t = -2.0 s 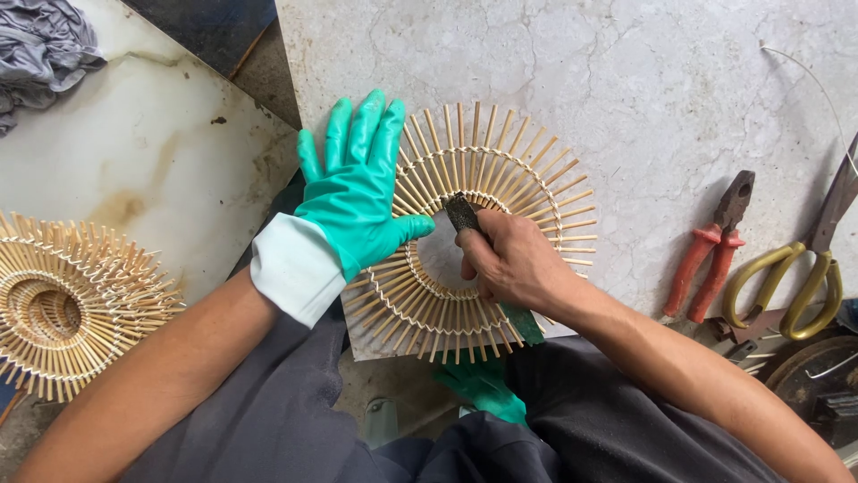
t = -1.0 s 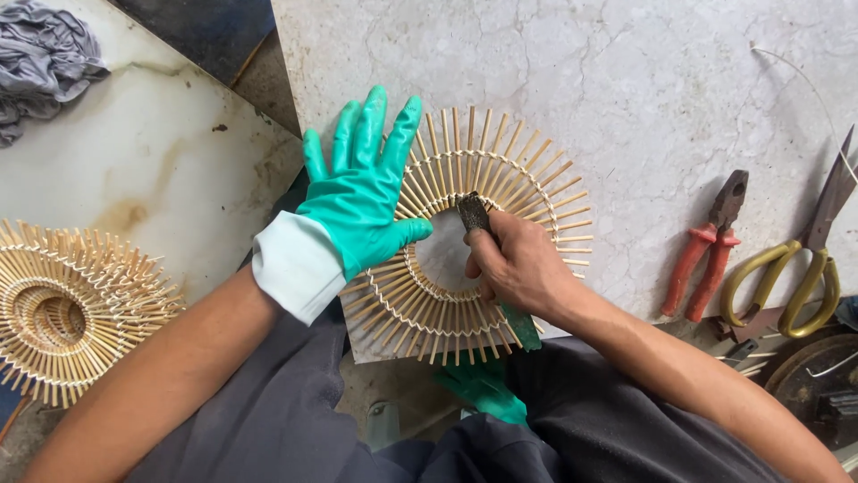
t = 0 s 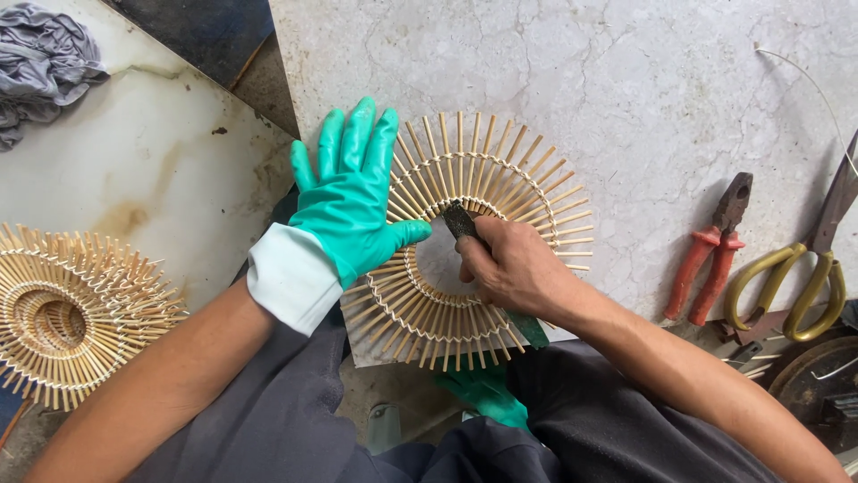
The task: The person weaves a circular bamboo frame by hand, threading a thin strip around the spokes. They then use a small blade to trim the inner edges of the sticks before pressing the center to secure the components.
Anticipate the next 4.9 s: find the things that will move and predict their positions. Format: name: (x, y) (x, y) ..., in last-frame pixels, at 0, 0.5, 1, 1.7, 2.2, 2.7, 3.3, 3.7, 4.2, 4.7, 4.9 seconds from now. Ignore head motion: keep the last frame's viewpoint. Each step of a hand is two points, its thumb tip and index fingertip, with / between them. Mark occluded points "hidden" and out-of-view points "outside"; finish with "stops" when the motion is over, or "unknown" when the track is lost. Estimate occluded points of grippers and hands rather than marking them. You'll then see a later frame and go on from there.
left hand: (427, 237)/(384, 113) (427, 238)/(385, 114) (427, 241)/(384, 113) (424, 239)/(366, 113) (425, 246)/(363, 130) (422, 247)/(365, 130) (419, 252)/(360, 131) (421, 238)/(372, 120) (422, 239)/(376, 117) (422, 242)/(364, 116) (421, 241)/(366, 124)

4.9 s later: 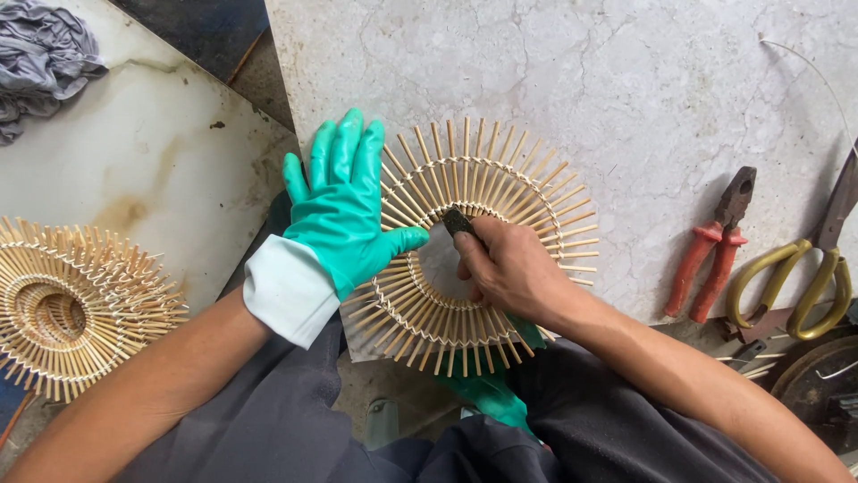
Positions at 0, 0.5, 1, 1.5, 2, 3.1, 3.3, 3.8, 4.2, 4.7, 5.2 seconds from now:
left hand: (422, 240)/(367, 123) (421, 240)/(373, 125) (420, 242)/(377, 124) (420, 242)/(391, 121) (422, 241)/(384, 117) (421, 241)/(381, 126) (417, 242)/(365, 121) (419, 240)/(370, 122) (420, 240)/(381, 118) (420, 242)/(376, 115) (416, 240)/(366, 123)
right hand: (459, 237)/(464, 261) (459, 235)/(462, 258) (454, 235)/(459, 260) (462, 233)/(465, 258) (468, 230)/(472, 253) (457, 241)/(462, 263) (460, 274)/(476, 276) (451, 237)/(458, 259) (454, 236)/(460, 260) (460, 235)/(464, 258) (449, 235)/(456, 261)

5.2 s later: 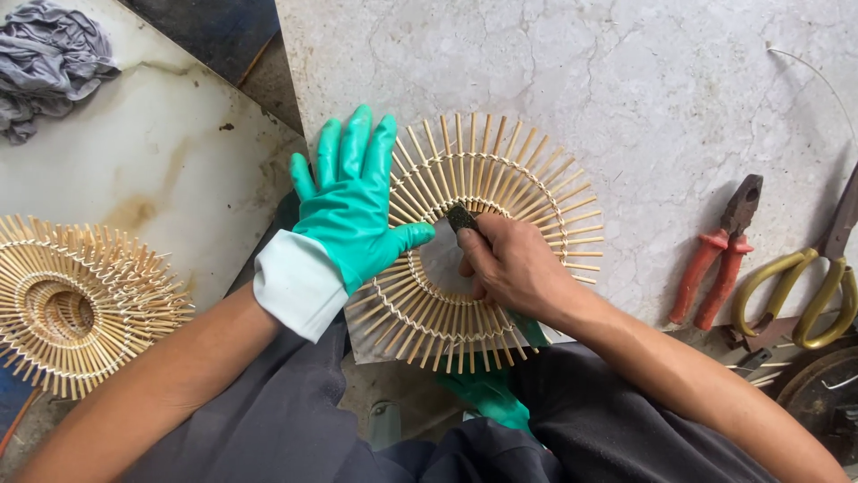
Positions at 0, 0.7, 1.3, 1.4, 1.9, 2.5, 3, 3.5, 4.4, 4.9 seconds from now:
left hand: (428, 237)/(382, 119) (428, 243)/(402, 121) (430, 242)/(398, 116) (430, 243)/(400, 117) (428, 243)/(396, 115) (428, 236)/(377, 117) (429, 236)/(377, 120) (432, 242)/(396, 113) (426, 244)/(373, 129) (427, 247)/(381, 129)

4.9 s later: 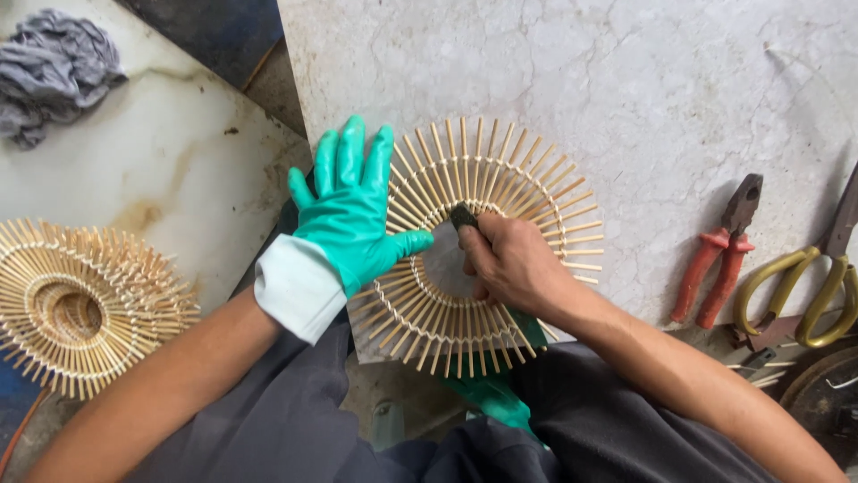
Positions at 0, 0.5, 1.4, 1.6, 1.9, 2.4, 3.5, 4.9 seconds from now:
left hand: (426, 249)/(381, 134) (432, 251)/(389, 131) (432, 251)/(429, 122) (431, 255)/(429, 126) (432, 263)/(393, 131) (429, 251)/(386, 134) (430, 258)/(409, 133) (438, 243)/(411, 127)
right hand: (463, 236)/(469, 259) (470, 239)/(477, 260) (475, 237)/(480, 262) (473, 241)/(479, 261) (477, 232)/(484, 249) (462, 235)/(468, 260) (472, 237)/(475, 261) (468, 236)/(474, 262)

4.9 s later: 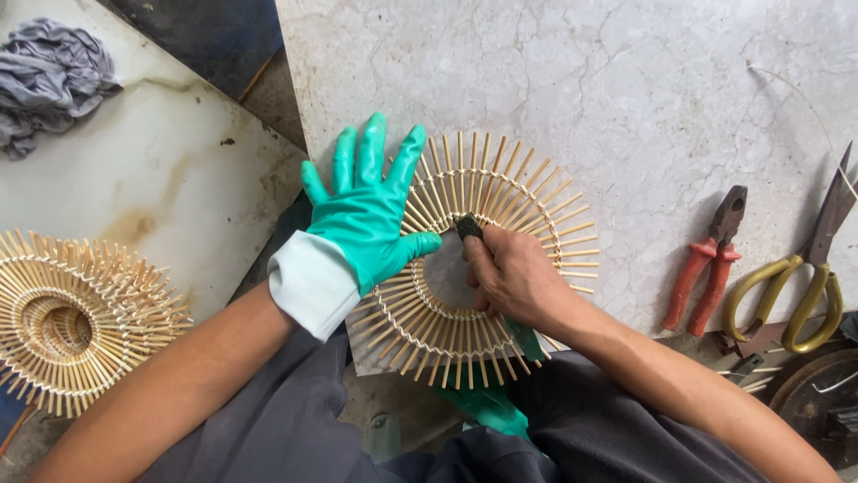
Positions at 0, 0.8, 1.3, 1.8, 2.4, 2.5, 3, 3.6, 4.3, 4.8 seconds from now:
left hand: (438, 248)/(412, 133) (439, 258)/(394, 133) (439, 249)/(404, 133) (438, 252)/(398, 129) (439, 249)/(407, 128) (439, 247)/(412, 126) (441, 247)/(429, 128) (439, 245)/(406, 130) (437, 252)/(401, 129) (438, 245)/(409, 130)

